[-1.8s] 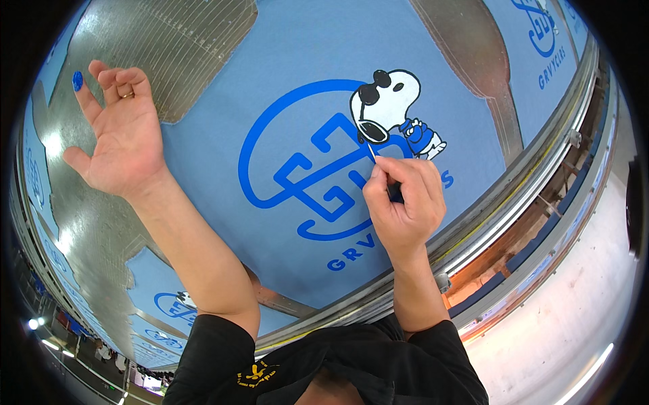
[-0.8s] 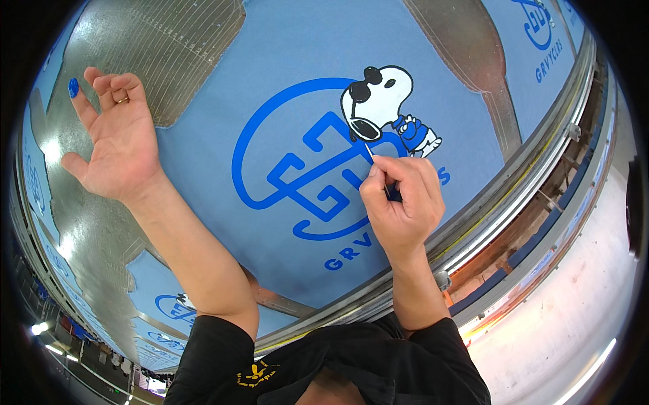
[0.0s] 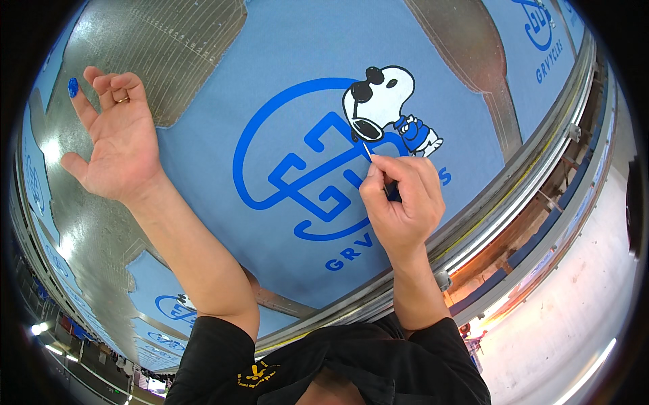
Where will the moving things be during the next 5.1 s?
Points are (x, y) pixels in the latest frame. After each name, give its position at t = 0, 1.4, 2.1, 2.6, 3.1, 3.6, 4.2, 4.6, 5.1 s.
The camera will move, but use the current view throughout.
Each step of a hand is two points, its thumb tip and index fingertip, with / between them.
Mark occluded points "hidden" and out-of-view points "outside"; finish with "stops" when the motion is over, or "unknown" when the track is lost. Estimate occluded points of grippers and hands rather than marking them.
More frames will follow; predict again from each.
thin wooden toothpick: (367, 151) (360, 178) (409, 152) (404, 148) (404, 148) (406, 149) (420, 154) (417, 137) (414, 135)
right hand: (377, 169)/(380, 161) (370, 169)/(375, 169) (414, 169)/(418, 158) (405, 168)/(412, 158) (405, 168)/(412, 157) (407, 168)/(413, 157) (421, 166)/(427, 156) (415, 156)/(423, 144) (413, 155)/(420, 143)

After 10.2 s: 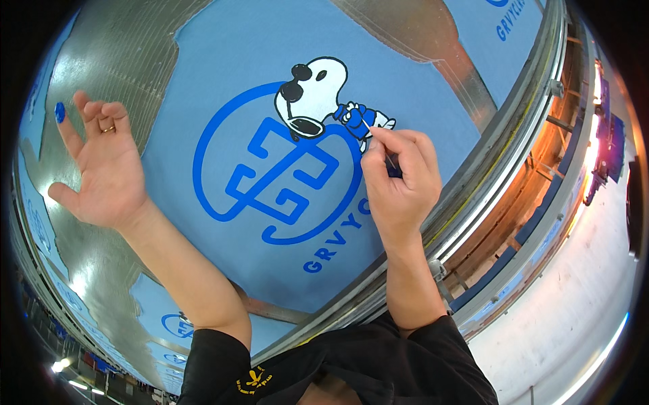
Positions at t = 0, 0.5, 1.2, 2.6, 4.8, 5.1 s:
thin wooden toothpick: (366, 125) (406, 155) (419, 149) (376, 120) stops
left hand: (55, 186)/(64, 108) (205, 74)/(368, 92) (212, 74)/(373, 94) (65, 163)/(121, 55) (64, 164)/(122, 53) unknown
right hand: (374, 143)/(376, 131) (408, 176)/(415, 160) (412, 168)/(420, 153) (376, 140)/(382, 126) stops

